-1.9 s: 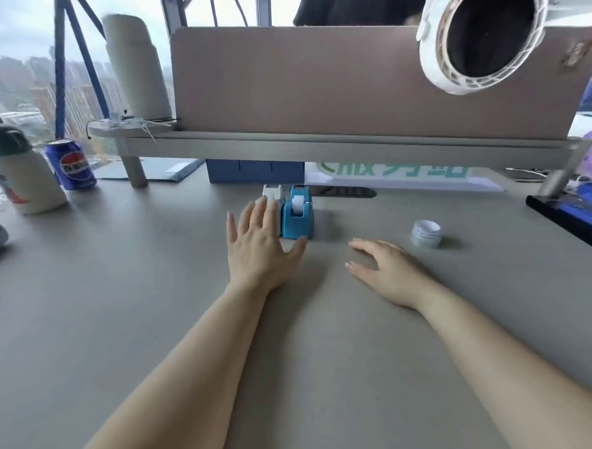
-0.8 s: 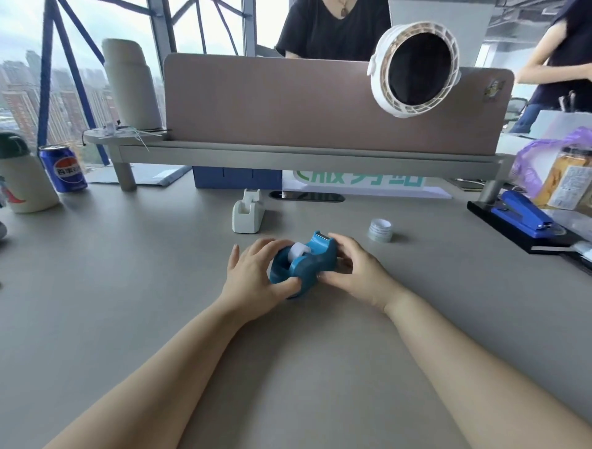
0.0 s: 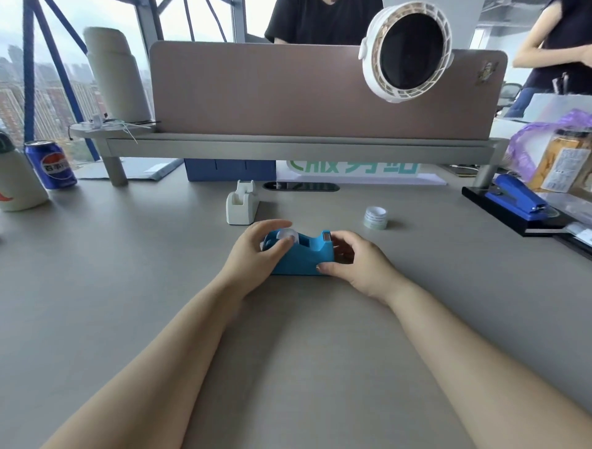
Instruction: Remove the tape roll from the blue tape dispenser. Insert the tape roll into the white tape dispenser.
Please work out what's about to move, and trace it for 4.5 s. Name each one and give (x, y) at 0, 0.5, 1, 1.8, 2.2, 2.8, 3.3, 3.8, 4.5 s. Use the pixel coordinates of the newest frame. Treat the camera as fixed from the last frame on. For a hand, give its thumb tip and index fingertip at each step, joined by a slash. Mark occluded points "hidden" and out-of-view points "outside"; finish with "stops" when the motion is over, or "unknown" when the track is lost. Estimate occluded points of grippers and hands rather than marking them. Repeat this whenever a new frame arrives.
blue tape dispenser: (301, 257) (299, 256) (296, 251) (290, 244) stops
thin bluish-white tape roll: (288, 237) (287, 236) (283, 228) (373, 240) (368, 245) (368, 248) (387, 240) (385, 233) (385, 233)
small white plastic spindle: hidden hidden hidden (373, 241) (369, 245) (368, 248) (405, 221) (398, 221) (372, 212)
left hand: (293, 234)/(294, 222) (291, 229)/(290, 227) (281, 227)/(282, 223) (367, 240)/(367, 237) (359, 243)/(366, 242) (357, 247)/(365, 247) (378, 232)/(377, 241) (380, 223)/(379, 225) (373, 212)/(368, 210)
right hand: (317, 268)/(322, 236) (317, 267)/(322, 236) (314, 259)/(319, 232) (395, 244)/(385, 235) (382, 242)/(372, 235) (378, 249)/(373, 239) (411, 221)/(409, 216) (403, 220)/(402, 210) (383, 212)/(375, 207)

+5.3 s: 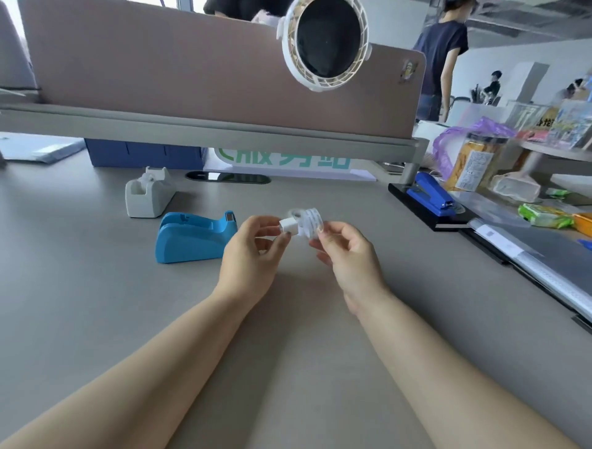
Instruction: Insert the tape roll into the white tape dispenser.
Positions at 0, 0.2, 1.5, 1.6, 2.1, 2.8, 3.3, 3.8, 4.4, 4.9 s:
striped clear tape roll: (310, 223) (306, 226) (301, 234) (299, 231) (297, 235) (296, 239) (294, 244) (292, 243) (288, 243) (277, 249)
small white plastic spindle: (289, 225) (293, 232) (300, 236) (299, 236) (297, 240) (296, 242) (293, 246) (291, 244) (287, 244) (277, 250)
left hand: (287, 232)/(282, 223) (292, 239)/(287, 228) (293, 237)/(295, 230) (293, 237)/(289, 229) (298, 237)/(287, 221) (297, 238)/(298, 224) (289, 237)/(297, 223) (282, 238)/(296, 225) (281, 231)/(287, 220) (263, 223)/(267, 226)
right hand: (318, 229)/(315, 226) (313, 231)/(309, 229) (307, 231)/(299, 225) (308, 233)/(303, 220) (305, 241)/(306, 225) (303, 240)/(302, 212) (296, 253)/(297, 234) (294, 253)/(297, 220) (294, 252)/(294, 223) (283, 257)/(281, 232)

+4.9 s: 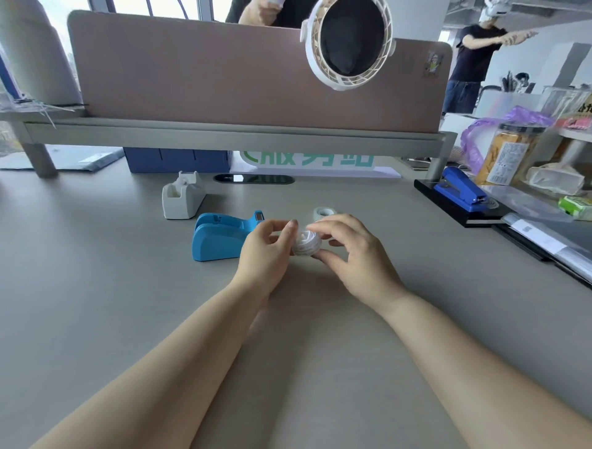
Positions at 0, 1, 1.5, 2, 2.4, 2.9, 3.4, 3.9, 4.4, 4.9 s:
striped clear tape roll: (306, 243) (213, 207) (210, 215) (218, 213) (213, 216) (211, 219) (218, 219) stops
small white plastic spindle: (306, 243) (214, 209) (212, 218) (220, 216) (215, 219) hidden hidden hidden hidden hidden
left hand: (293, 217)/(297, 221) (218, 238)/(213, 209) (222, 240)/(211, 212) (221, 241)/(211, 211) (221, 241)/(212, 211) (221, 240)/(209, 210) (222, 241)/(210, 211) (218, 236)/(215, 212) (219, 236)/(213, 215) (220, 236)/(212, 216)
right hand: (312, 250)/(310, 226) (212, 203)/(220, 199) (211, 211)/(219, 207) (220, 210)/(224, 207) (214, 217)/(219, 211) (207, 213)/(200, 212) (224, 218)/(217, 205) (232, 217)/(233, 197) (227, 211)/(227, 205) (218, 213)/(232, 208)

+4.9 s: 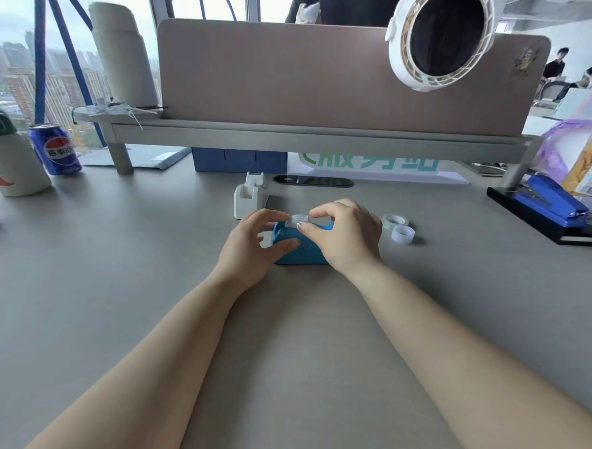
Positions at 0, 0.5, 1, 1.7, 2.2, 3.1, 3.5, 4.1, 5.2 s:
striped clear tape roll: (298, 221) (294, 221) (295, 221) (299, 224) (300, 223) (300, 224) (302, 223) (301, 224) (297, 235)
left hand: (299, 240)/(291, 219) (299, 239)/(291, 220) (299, 240)/(291, 219) (298, 242)/(286, 214) (298, 241)/(286, 214) (298, 240)/(286, 213) (297, 241)/(286, 213) (299, 241)/(289, 216) (267, 232)/(267, 237)
right hand: (298, 217)/(309, 212) (295, 208)/(301, 217) (306, 210)/(309, 223) (352, 211)/(352, 223) (359, 216)/(359, 236) (347, 234)/(348, 240) (347, 223)/(336, 226) (316, 236)/(328, 222) (272, 273)/(314, 236)

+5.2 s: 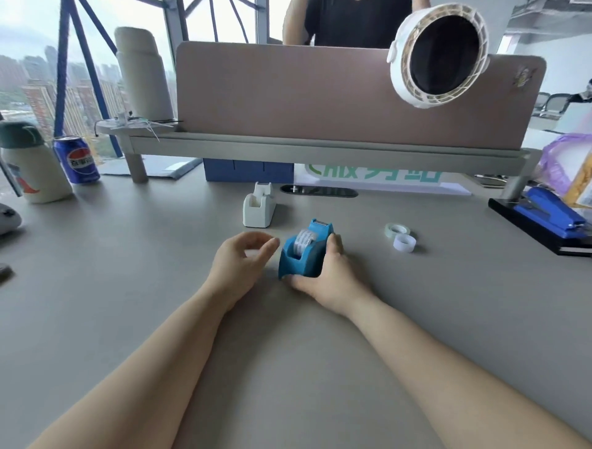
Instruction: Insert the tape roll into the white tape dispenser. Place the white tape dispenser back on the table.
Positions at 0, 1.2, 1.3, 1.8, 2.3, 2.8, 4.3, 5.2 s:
blue tape dispenser: (306, 251) (290, 209) stops
white tape dispenser: (259, 207) (252, 217) (248, 226) (328, 277) (325, 271) (323, 271) (326, 264) (326, 264)
striped clear tape roll: (303, 243) (290, 197) stops
white translucent tape roll: hidden (249, 216) (243, 223) (316, 255) (313, 250) (313, 249) (336, 249) (413, 269)
small white plastic spindle: hidden hidden hidden hidden hidden (313, 254) (339, 251) (452, 250)
left hand: (275, 239)/(275, 243) (262, 222)/(242, 212) (258, 235)/(239, 222) (309, 289)/(320, 257) (321, 269)/(313, 231) (320, 251)/(318, 244) (330, 247)/(336, 244) (408, 250)/(404, 250)
right hand: (280, 277)/(319, 243) (284, 234)/(306, 207) (280, 242)/(310, 212) (333, 290)/(343, 242) (334, 286)/(344, 249) (333, 285)/(342, 249) (345, 253)/(336, 231) (455, 250)/(460, 241)

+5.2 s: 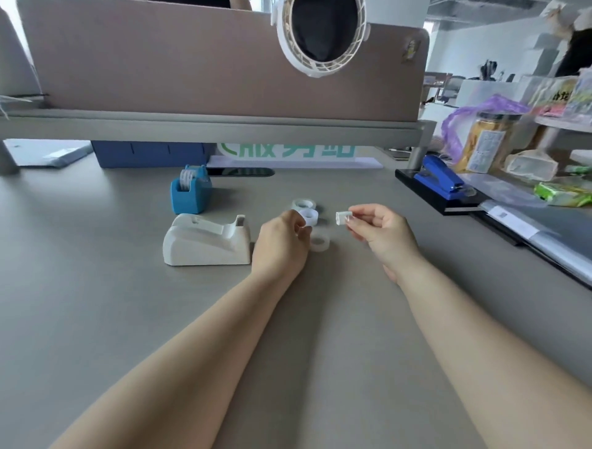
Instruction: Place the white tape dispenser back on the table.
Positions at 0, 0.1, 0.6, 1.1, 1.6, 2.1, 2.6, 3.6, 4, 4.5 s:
pale greenish tape roll: (303, 205) (303, 205) (311, 204) (318, 204) (313, 211) (305, 219) (307, 221) (316, 217) (314, 216) (306, 222)
small white plastic spindle: (343, 218) (337, 219) (306, 205) (299, 204) (301, 216) (298, 220) (299, 222) (295, 222) (294, 221) (299, 225)
left hand: (303, 223)/(301, 224) (310, 221)/(305, 218) (307, 208)/(301, 203) (299, 206)/(294, 198) (299, 222)/(291, 213) (295, 223)/(291, 216) (296, 224)/(292, 221) (297, 225)/(285, 216) (297, 226)/(293, 209) (300, 226)/(299, 220)
right hand: (346, 219)/(349, 210) (341, 219)/(342, 212) (337, 206)/(329, 204) (325, 206)/(322, 205) (321, 214)/(318, 217) (312, 220)/(307, 202) (313, 224)/(309, 205) (331, 217)/(324, 214) (328, 217)/(322, 212) (317, 220)/(310, 218)

